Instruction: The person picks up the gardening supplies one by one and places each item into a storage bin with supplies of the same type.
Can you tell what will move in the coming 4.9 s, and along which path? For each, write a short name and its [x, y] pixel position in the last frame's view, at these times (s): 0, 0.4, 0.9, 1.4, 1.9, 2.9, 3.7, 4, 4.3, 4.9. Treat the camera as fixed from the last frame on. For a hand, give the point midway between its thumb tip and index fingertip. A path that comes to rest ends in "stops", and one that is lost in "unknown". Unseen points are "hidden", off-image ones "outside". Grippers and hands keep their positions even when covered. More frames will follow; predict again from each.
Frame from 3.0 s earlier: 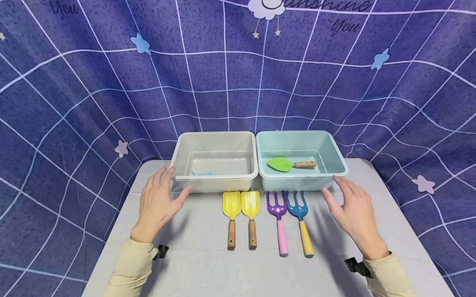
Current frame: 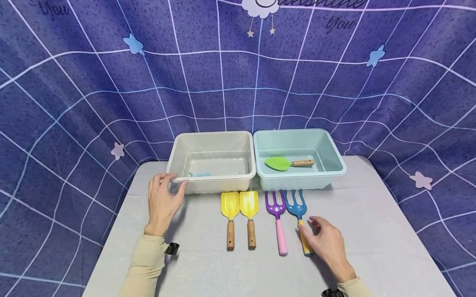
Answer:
blue hand rake with yellow handle: [300, 219] [300, 219] [300, 219] [305, 220] [310, 219] [314, 216] stops
right hand: [299, 222] [298, 226] [297, 227] [305, 228] [310, 225] [315, 222] stops

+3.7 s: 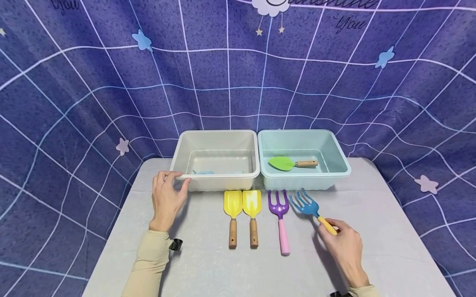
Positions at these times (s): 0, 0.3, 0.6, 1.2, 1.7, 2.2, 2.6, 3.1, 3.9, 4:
blue hand rake with yellow handle: [319, 217] [319, 217] [318, 217] [316, 217] [315, 217] [313, 217] [311, 217] [311, 217] stops
right hand: [319, 222] [319, 222] [318, 222] [317, 222] [316, 222] [315, 222] [314, 223] [312, 222] [309, 221] [309, 221]

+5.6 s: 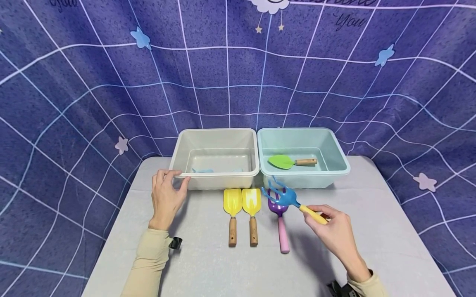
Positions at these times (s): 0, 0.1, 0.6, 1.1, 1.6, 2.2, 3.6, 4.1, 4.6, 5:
blue hand rake with yellow handle: [300, 206] [300, 206] [296, 203] [293, 200] [290, 197] [286, 194] [277, 187] [274, 186] [272, 183] [269, 181]
right hand: [301, 212] [301, 212] [298, 208] [294, 205] [292, 203] [288, 199] [280, 193] [277, 191] [274, 188] [270, 187]

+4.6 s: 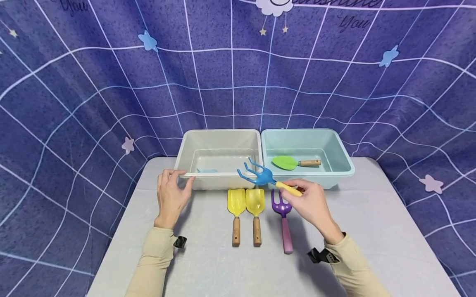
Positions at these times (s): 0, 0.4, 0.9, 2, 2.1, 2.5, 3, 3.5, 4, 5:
blue hand rake with yellow handle: [276, 183] [273, 182] [270, 180] [266, 173] [265, 173] [262, 172] [259, 168] [255, 165] [249, 161] [238, 157]
right hand: [277, 188] [274, 187] [271, 184] [267, 177] [266, 177] [261, 175] [257, 172] [253, 168] [248, 164] [237, 159]

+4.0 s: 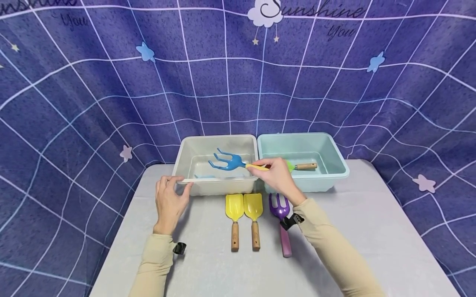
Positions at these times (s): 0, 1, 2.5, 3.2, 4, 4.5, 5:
blue hand rake with yellow handle: [245, 165] [234, 162] [222, 163] [220, 165] [220, 167] [225, 175] [225, 175]
right hand: [244, 168] [233, 164] [220, 164] stops

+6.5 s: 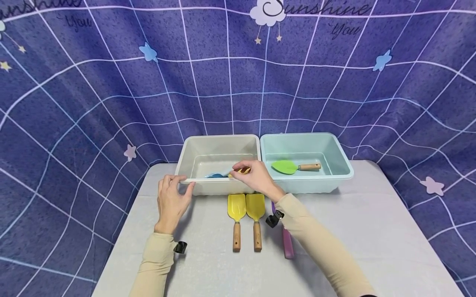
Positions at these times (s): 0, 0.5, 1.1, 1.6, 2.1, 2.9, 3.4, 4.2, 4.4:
right hand: [227, 172] [230, 176] [238, 181] [242, 186] [247, 190] [257, 202] [263, 209] [271, 216] [274, 217]

